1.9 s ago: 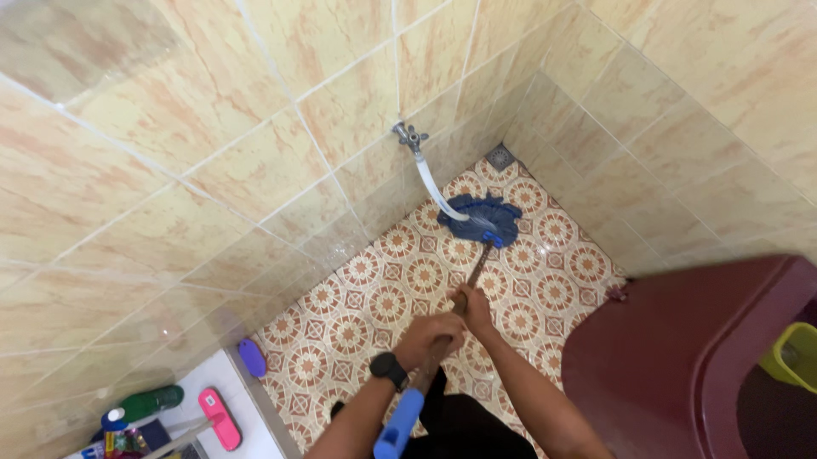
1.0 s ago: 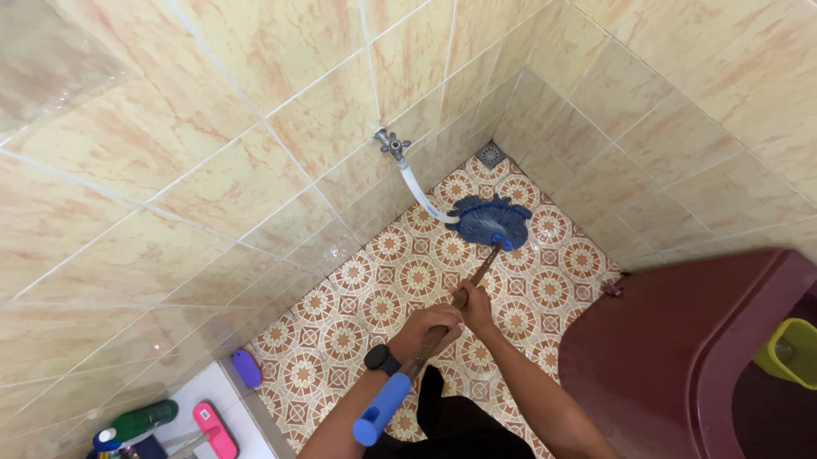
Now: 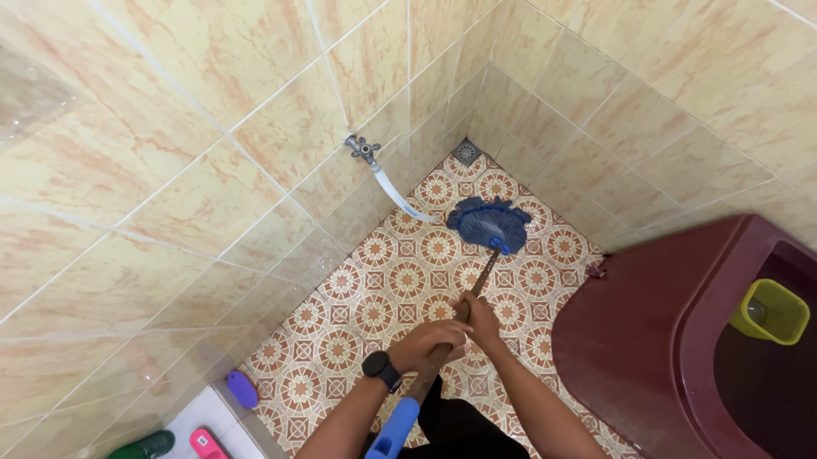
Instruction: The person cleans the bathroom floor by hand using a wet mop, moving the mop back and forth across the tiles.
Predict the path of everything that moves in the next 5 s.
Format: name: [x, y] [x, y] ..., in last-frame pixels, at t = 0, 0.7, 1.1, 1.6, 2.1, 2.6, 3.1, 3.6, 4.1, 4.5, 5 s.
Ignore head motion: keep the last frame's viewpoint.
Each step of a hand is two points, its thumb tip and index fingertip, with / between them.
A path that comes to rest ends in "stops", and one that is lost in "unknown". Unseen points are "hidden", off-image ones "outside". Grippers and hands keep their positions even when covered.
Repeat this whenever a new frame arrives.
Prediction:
blue mop with wooden handle: [480, 283] [507, 279] [494, 304] [513, 293] [489, 317] [491, 319] [510, 308] [508, 327] [524, 325] [528, 333] [558, 317]
left hand: [465, 357]/[463, 348] [510, 351]/[503, 346] [474, 380]/[462, 376] [505, 367]/[499, 362] [470, 392]/[462, 394] [480, 399]/[470, 395] [496, 392]/[500, 378] [488, 403]/[494, 399] [508, 398]/[509, 394] [513, 411]/[511, 406] [548, 382]/[547, 375]
right hand: [456, 309]/[460, 303] [485, 297]/[486, 296] [463, 319]/[472, 327] [488, 315]/[491, 310] [456, 332]/[468, 338] [463, 329]/[465, 334] [486, 325]/[490, 323] [479, 343]/[482, 335] [487, 339]/[493, 334] [491, 344]/[494, 342] [532, 315]/[521, 323]

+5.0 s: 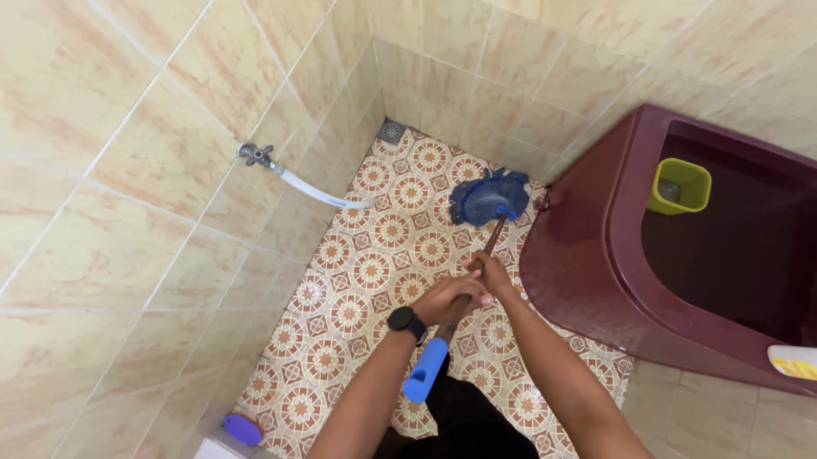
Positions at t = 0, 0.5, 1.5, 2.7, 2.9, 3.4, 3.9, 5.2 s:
blue mop with wooden handle: [490, 245] [480, 282] [444, 348] [446, 386] [460, 392] [458, 413] [479, 413] outside
left hand: [484, 303]/[483, 297] [484, 352]/[465, 355] [427, 428]/[416, 435] [405, 458]/outside outside outside outside outside
right hand: [477, 253]/[469, 264] [449, 306]/[456, 306] [418, 367]/[425, 363] [410, 393]/[414, 391] [428, 390]/[426, 395] [422, 409]/[424, 412] [442, 411]/[447, 407] [444, 453]/[449, 445]

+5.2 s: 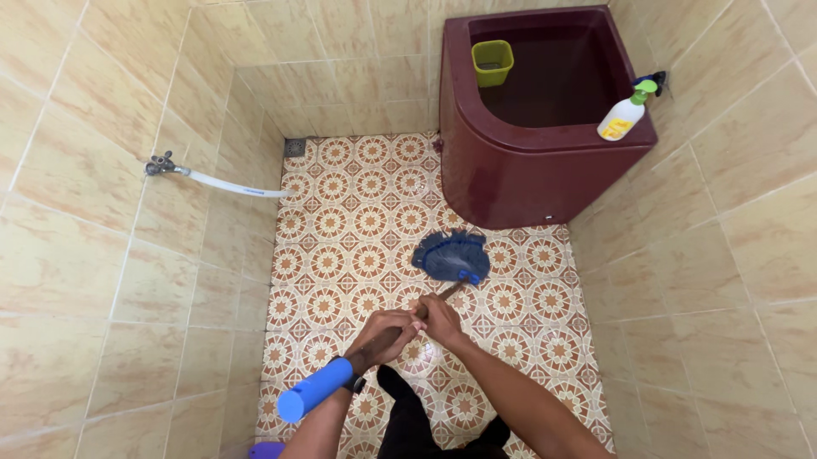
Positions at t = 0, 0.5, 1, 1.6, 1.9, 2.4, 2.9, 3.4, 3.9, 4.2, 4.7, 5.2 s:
blue mop with wooden handle: [447, 293] [464, 290] [478, 302] [500, 295] [513, 306] [527, 298] [545, 306] [558, 310] [571, 324] [579, 326] [590, 333] [581, 317]
left hand: [418, 325]/[415, 335] [441, 338]/[435, 350] [447, 328]/[444, 338] [469, 343]/[464, 351] [485, 335]/[475, 342] [500, 346]/[496, 356] [530, 341]/[519, 348] [538, 346]/[531, 355] [554, 359]/[548, 370] [556, 361]/[562, 370] [571, 372]/[563, 383] [571, 337]/[570, 338]
right hand: [418, 320]/[420, 313] [440, 315]/[441, 316] [441, 320]/[449, 318] [463, 320]/[470, 317] [475, 324]/[478, 321] [494, 316]/[496, 319] [515, 317]/[515, 309] [520, 327]/[521, 326] [538, 337]/[536, 339] [537, 342]/[539, 343] [549, 344]/[549, 348] [534, 323]/[538, 313]

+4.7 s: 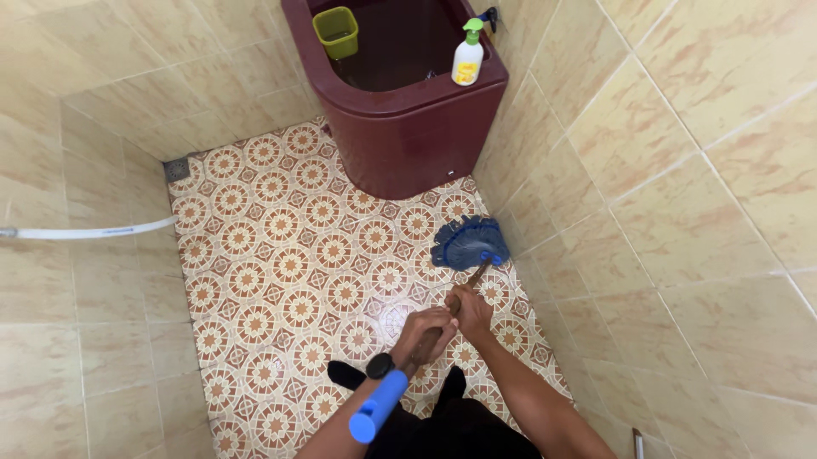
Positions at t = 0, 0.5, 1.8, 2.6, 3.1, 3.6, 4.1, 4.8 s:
blue mop with wooden handle: [474, 279] [457, 268] [453, 284] [485, 345] [489, 374] [506, 409] [514, 440] [524, 431]
left hand: [454, 323]/[450, 336] [436, 292]/[437, 293] [445, 312]/[446, 315] [474, 389]/[473, 396] [494, 452]/outside outside outside outside
right hand: [447, 299]/[450, 303] [428, 284]/[431, 274] [431, 299]/[432, 291] [463, 359]/[462, 344] [473, 390]/[472, 385] [488, 420]/[488, 408] [495, 455]/[491, 446] [505, 439]/[503, 432]

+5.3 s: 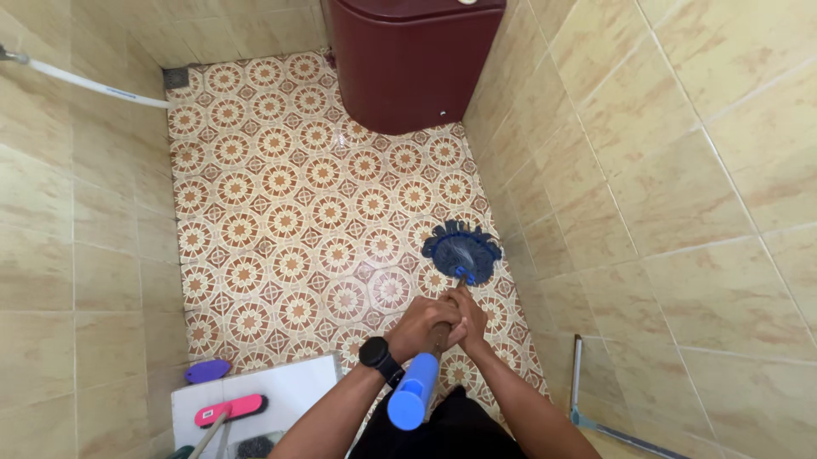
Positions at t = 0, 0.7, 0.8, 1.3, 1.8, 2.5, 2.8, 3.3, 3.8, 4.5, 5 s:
blue mop with wooden handle: [461, 284] [441, 266] [443, 259] [447, 236] [435, 207] [442, 203] [442, 189] [433, 195] [432, 182] [426, 168] [429, 157]
left hand: [465, 327]/[453, 334] [423, 301]/[419, 314] [425, 279]/[420, 290] [430, 244]/[426, 252] [424, 241]/[418, 250] [456, 224]/[454, 231] [453, 211]/[451, 218] [429, 226]/[428, 230] [427, 195]/[424, 205] [418, 191]/[418, 198] [429, 175]/[429, 180]
right hand: [443, 305]/[444, 297] [425, 300]/[429, 290] [427, 289]/[428, 275] [420, 256]/[425, 247] [414, 234]/[418, 223] [429, 220]/[435, 222] [436, 204]/[432, 206] [419, 226]/[419, 216] [412, 203]/[418, 200] [409, 201]/[412, 194] [418, 191]/[421, 184]

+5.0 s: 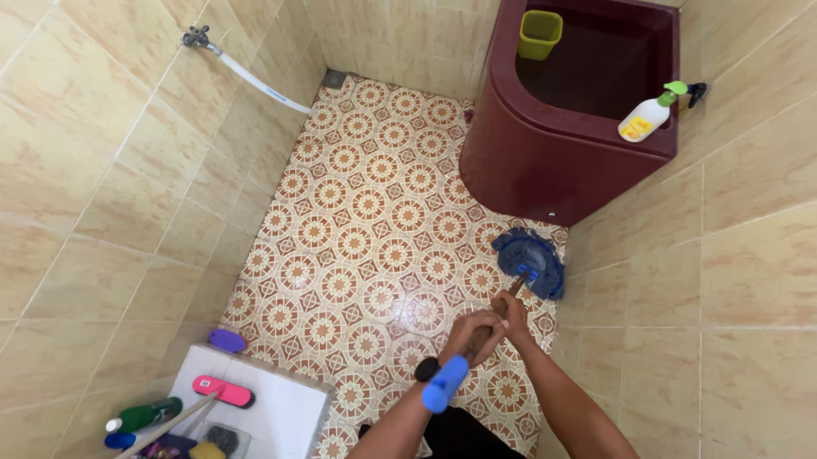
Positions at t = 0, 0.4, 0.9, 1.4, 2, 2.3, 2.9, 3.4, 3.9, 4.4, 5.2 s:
blue mop with wooden handle: [514, 288] [507, 299] [492, 291] [483, 281] [456, 275] [463, 271] [459, 260] [460, 249] [435, 250] [428, 234] [417, 217]
left hand: [506, 325]/[505, 327] [480, 348]/[477, 352] [471, 326]/[467, 331] [468, 321]/[463, 324] [428, 292]/[427, 297] [442, 306]/[439, 315] [423, 272]/[421, 283] [439, 289]/[439, 296] [402, 276]/[400, 285] [413, 271]/[411, 278] [401, 244]/[402, 247]
right hand: [488, 305]/[494, 298] [470, 324]/[478, 306] [460, 304]/[469, 292] [460, 288]/[466, 297] [425, 287]/[434, 278] [439, 275]/[445, 285] [426, 273]/[436, 275] [433, 263]/[444, 271] [413, 276]/[422, 277] [413, 251]/[420, 248] [403, 239]/[409, 238]

